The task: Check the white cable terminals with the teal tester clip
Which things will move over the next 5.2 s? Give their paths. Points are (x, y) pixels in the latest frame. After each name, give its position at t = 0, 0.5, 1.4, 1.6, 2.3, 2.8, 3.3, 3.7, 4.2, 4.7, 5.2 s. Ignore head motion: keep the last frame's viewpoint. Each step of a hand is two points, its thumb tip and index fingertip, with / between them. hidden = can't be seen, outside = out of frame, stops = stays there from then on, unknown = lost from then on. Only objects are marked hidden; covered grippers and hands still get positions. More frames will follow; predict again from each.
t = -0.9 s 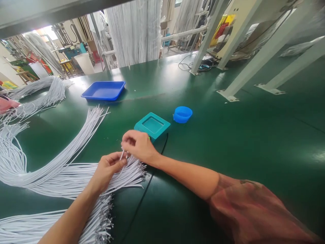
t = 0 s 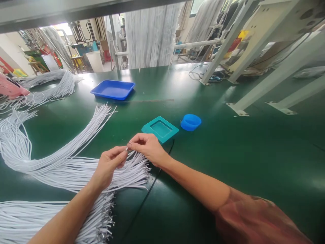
single white cable: (126, 150) (126, 151) (122, 151) (124, 152) (123, 155) (126, 158) (127, 160) (126, 159) (120, 156) (126, 158) hidden
pink tester clip: hidden hidden hidden hidden (131, 147) (132, 146) (134, 146) (139, 138) stops
left hand: (127, 152)/(130, 152) (126, 153)/(127, 156) (125, 151)/(124, 156) (126, 151)/(126, 153) (126, 151)/(127, 143) (129, 154)/(126, 147) (130, 155)/(127, 149) (129, 154)/(126, 148) (122, 151)/(123, 147) (126, 160)/(128, 155) (97, 132)/(87, 116)
right hand: (128, 145)/(130, 146) (128, 147)/(127, 149) (126, 146)/(124, 148) (130, 146)/(131, 152) (133, 146)/(132, 141) (133, 145)/(139, 146) (136, 145)/(138, 145) (142, 131)/(140, 120) (147, 127)/(143, 120) (153, 120)/(154, 116) (151, 123)/(152, 119)

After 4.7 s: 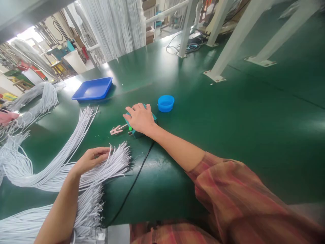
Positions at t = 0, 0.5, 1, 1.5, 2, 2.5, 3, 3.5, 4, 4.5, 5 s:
small bunch of white cables: hidden hidden hidden hidden (99, 126) (94, 140) (95, 143) (89, 143) stops
long curved bundle of white cables: (66, 153) (66, 153) (69, 160) (63, 161) (66, 156) stops
left hand: (108, 157)/(112, 151) (84, 138)/(70, 125) (87, 138)/(88, 142) (96, 138)/(93, 128) (101, 134)/(101, 132) (101, 137)/(105, 137) (105, 146)/(105, 145) (100, 142)/(100, 143) (102, 144)/(103, 143) stops
right hand: (125, 114)/(128, 110) (123, 118)/(126, 113) (124, 120)/(125, 114) (124, 120)/(124, 115) (125, 120)/(125, 115) (125, 118)/(125, 113) (103, 139)/(104, 140) (102, 127)/(104, 131) (98, 139)/(102, 138) (98, 150)/(93, 132) (98, 142)/(102, 140)

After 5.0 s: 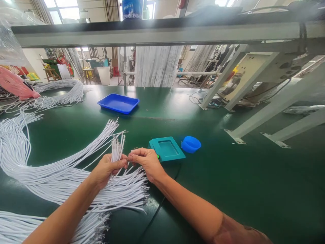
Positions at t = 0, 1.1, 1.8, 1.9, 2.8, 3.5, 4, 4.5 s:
small bunch of white cables: (116, 155) (117, 155) (122, 152) (122, 153) (123, 153) (119, 155) (114, 152) (118, 153)
left hand: (128, 161)/(128, 162) (128, 159)/(131, 150) (131, 157)/(130, 152) (131, 157)/(130, 152) (132, 160)/(131, 155) (128, 158)/(131, 159) (125, 154)/(127, 153) (128, 157)/(130, 155)
right hand: (128, 157)/(130, 156) (131, 157)/(130, 161) (144, 152)/(142, 153) (143, 152)/(142, 154) (146, 144)/(146, 133) (135, 151)/(133, 151) (132, 153)/(132, 153) (130, 155)/(132, 155)

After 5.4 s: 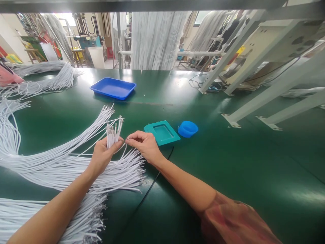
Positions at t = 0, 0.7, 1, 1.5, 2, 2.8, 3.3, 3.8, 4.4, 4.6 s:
small bunch of white cables: (112, 140) (111, 140) (113, 142) (110, 140) (112, 140) (117, 141) (118, 140) (119, 140) (117, 141) (118, 142)
right hand: (126, 141)/(127, 140) (126, 143)/(124, 134) (124, 147)/(124, 146) (125, 140)/(123, 140) (126, 142)/(126, 145) (137, 141)/(137, 143) (136, 139)/(137, 142) (142, 130)/(142, 118) (133, 135)/(134, 132) (131, 134)/(132, 136)

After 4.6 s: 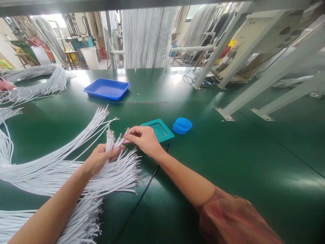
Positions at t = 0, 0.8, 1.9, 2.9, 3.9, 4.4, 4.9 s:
small bunch of white cables: (111, 144) (105, 147) (104, 149) (102, 146) (102, 145) (110, 142) (114, 142)
left hand: (119, 149)/(122, 148) (121, 150)/(117, 148) (120, 150)/(116, 148) (116, 149)/(118, 151) (116, 147)/(119, 140) (121, 147)/(118, 146) (123, 146)/(120, 146)
right hand: (123, 136)/(125, 137) (133, 125)/(134, 128) (118, 144)/(119, 144) (116, 148)/(117, 146) (120, 148)/(119, 150) (129, 141)/(130, 144) (129, 141)/(131, 141)

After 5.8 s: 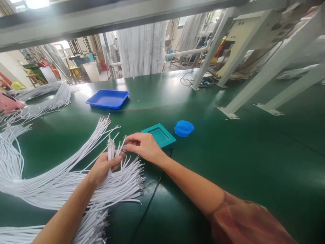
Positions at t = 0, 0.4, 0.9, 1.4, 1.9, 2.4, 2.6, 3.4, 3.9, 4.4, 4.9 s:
small bunch of white cables: (112, 154) (111, 155) (105, 157) (107, 158) (104, 156) (104, 157) (103, 157) (104, 156) (106, 154) (112, 151) (113, 151)
left hand: (122, 156)/(124, 155) (119, 155)/(122, 155) (121, 158)/(120, 154) (121, 158)/(120, 154) (117, 155)/(119, 157) (118, 158)/(120, 159) (117, 157)/(119, 158) (117, 155)/(118, 159) (118, 153)/(121, 146) (123, 156)/(122, 150) (124, 156)/(123, 155)
right hand: (124, 146)/(125, 142) (123, 145)/(124, 145) (127, 138)/(128, 138) (120, 151)/(122, 150) (120, 159)/(116, 142) (118, 156)/(119, 154) (117, 153)/(117, 153) (121, 150)/(120, 154) (132, 147)/(132, 146) (134, 148)/(135, 151) (134, 148)/(135, 151)

